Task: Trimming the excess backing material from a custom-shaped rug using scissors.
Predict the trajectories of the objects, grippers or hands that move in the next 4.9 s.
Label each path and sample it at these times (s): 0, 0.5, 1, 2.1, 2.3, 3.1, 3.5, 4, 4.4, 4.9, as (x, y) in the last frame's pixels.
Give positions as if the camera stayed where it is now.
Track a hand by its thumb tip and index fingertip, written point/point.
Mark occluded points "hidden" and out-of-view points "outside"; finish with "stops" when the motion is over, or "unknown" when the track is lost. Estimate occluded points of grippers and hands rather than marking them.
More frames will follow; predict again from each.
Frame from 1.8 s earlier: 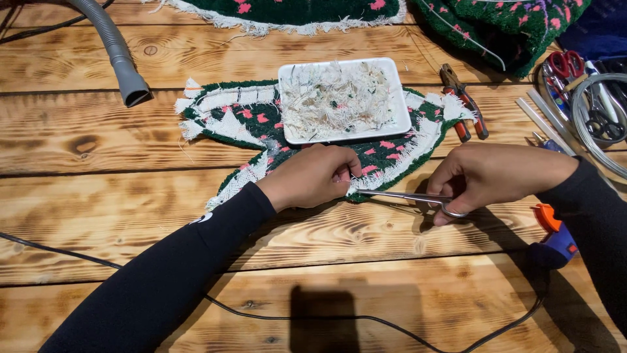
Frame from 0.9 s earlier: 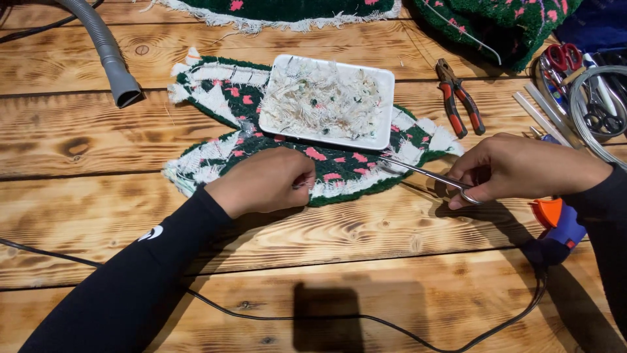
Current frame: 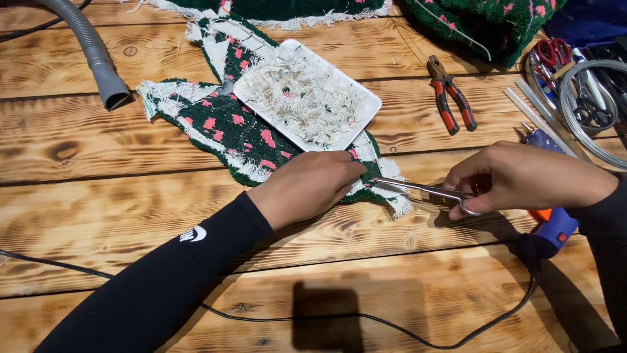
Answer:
silver metal scissors: (426, 189) (409, 200) (425, 195) (421, 192) (420, 192) (412, 191) (408, 192) (407, 182) stops
left hand: (352, 187)/(353, 180) (350, 181)/(352, 180) (346, 206)/(362, 188) (352, 179)/(351, 180) (359, 176)/(357, 174) (360, 183)/(354, 183) (356, 179)/(348, 179) (349, 180)/(344, 179) (344, 181)/(346, 178) (352, 178)/(346, 179)
right hand: (459, 214)/(443, 198) (443, 227)/(433, 210) (461, 227)/(448, 213) (454, 222)/(445, 210) (453, 221)/(444, 210) (442, 219)/(436, 214) (440, 214)/(432, 212) (437, 203)/(451, 190) (433, 205)/(448, 179) (432, 209)/(453, 182)

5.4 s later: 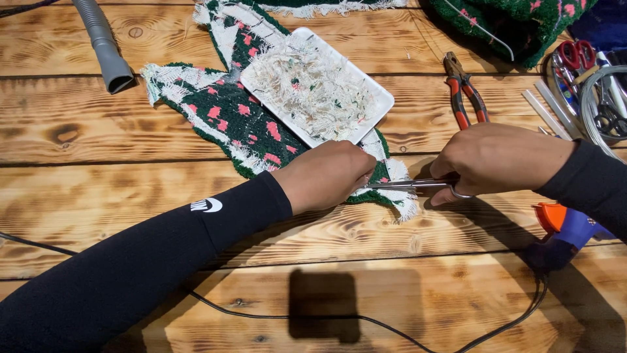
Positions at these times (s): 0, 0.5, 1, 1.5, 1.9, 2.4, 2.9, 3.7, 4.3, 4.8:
left hand: (368, 178)/(360, 177) (368, 179)/(359, 178) (368, 179)/(359, 178) (347, 179)/(351, 178) (350, 179)/(348, 176) (349, 180)/(351, 177) (347, 186)/(358, 179) (348, 96)/(346, 69) (351, 186)/(353, 184) (347, 183)/(349, 178)
right hand: (436, 210)/(437, 186) (438, 213)/(450, 189) (433, 214)/(441, 185) (428, 208)/(429, 185) (433, 211)/(439, 179) (427, 211)/(433, 183) (420, 208)/(422, 185) (423, 212)/(428, 184) (429, 213)/(436, 183) (433, 212)/(444, 185)

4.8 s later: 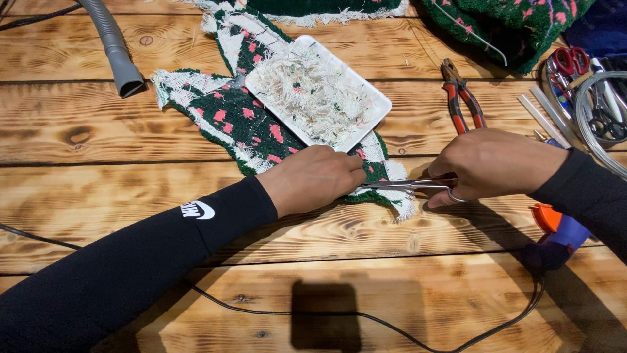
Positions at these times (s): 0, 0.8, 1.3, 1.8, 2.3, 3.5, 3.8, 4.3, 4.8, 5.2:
silver metal scissors: (407, 184) (408, 184) (405, 183) (401, 187) (399, 186) (395, 184) (393, 183) stops
left hand: (346, 185)/(348, 181) (333, 104)/(339, 100) (339, 183)/(338, 182) (346, 189)/(344, 181) (353, 178)/(343, 183) (350, 179)/(339, 181) (349, 181)/(339, 183) (350, 181)/(339, 182) (341, 191)/(346, 186) (346, 184)/(336, 183)
right hand: (431, 214)/(441, 187) (426, 211)/(431, 183) (425, 211)/(431, 182) (422, 215)/(431, 187) (418, 214)/(426, 188) (415, 211)/(425, 184) (416, 203)/(412, 182) (414, 209)/(413, 184) (415, 215)/(415, 186) (414, 215)/(415, 186)

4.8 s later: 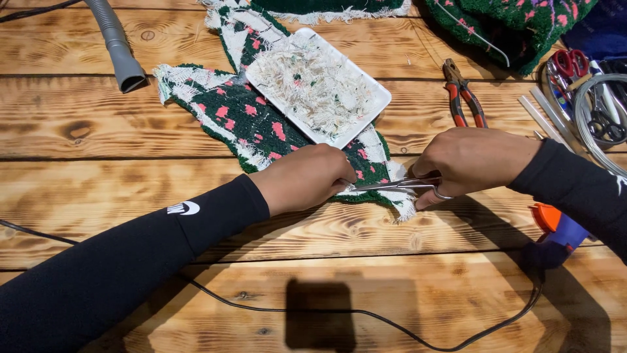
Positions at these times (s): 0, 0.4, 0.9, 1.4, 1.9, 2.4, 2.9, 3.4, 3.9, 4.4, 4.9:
silver metal scissors: (395, 184) (394, 185) (392, 186) (388, 187) (388, 187) (385, 188) (386, 185) (384, 188) stops
left hand: (344, 189)/(350, 185) (351, 183)/(340, 182) (348, 182)/(338, 181) (348, 182)/(338, 180) (340, 188)/(337, 182) (330, 183)/(332, 180) (339, 188)/(335, 181) (341, 184)/(330, 179) (342, 182)/(331, 177) (332, 191)/(327, 185) (335, 186)/(334, 176)
right hand: (418, 214)/(418, 185) (417, 215)/(419, 185) (412, 213)/(411, 192) (409, 220)/(420, 193) (412, 221)/(417, 191) (410, 214)/(422, 189) (408, 219)/(411, 192) (404, 217)/(417, 189) (403, 215)/(404, 192) (403, 221)/(406, 197) (401, 220)/(409, 192)

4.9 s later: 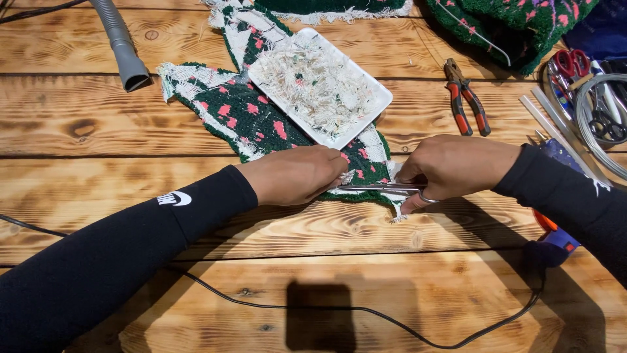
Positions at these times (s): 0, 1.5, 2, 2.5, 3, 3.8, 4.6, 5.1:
silver metal scissors: (382, 187) (394, 176) (393, 182) (386, 187) (382, 189) (378, 190) stops
left hand: (336, 185)/(334, 174) (320, 83)/(321, 75) (333, 183)/(344, 170) (333, 186)/(328, 182) (336, 184)/(329, 178) (338, 183)/(331, 177) (332, 184)/(325, 179) (333, 183)/(324, 179)

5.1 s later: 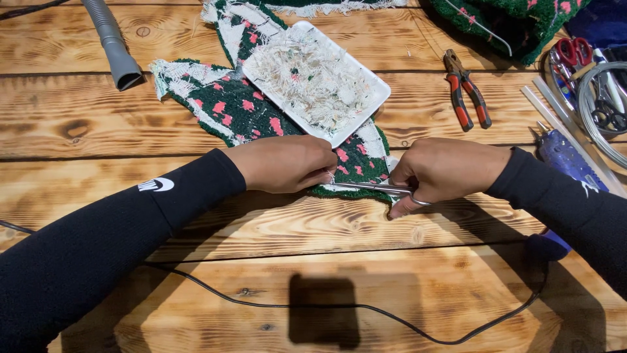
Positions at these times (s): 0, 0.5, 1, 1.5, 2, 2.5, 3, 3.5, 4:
left hand: (332, 180)/(322, 176) (334, 176)/(321, 172) (324, 181)/(322, 175) (325, 181)/(315, 173) (326, 179)/(316, 171) (326, 176)/(315, 171) (315, 183)/(317, 176) (318, 180)/(312, 171) (319, 179)/(314, 170)
right hand: (391, 222)/(407, 197) (391, 216)/(404, 196) (387, 225)/(406, 200) (387, 219)/(403, 199) (385, 224)/(404, 198) (379, 228)/(397, 200) (381, 226)/(402, 197) (382, 217)/(398, 194) (384, 221)/(400, 193)

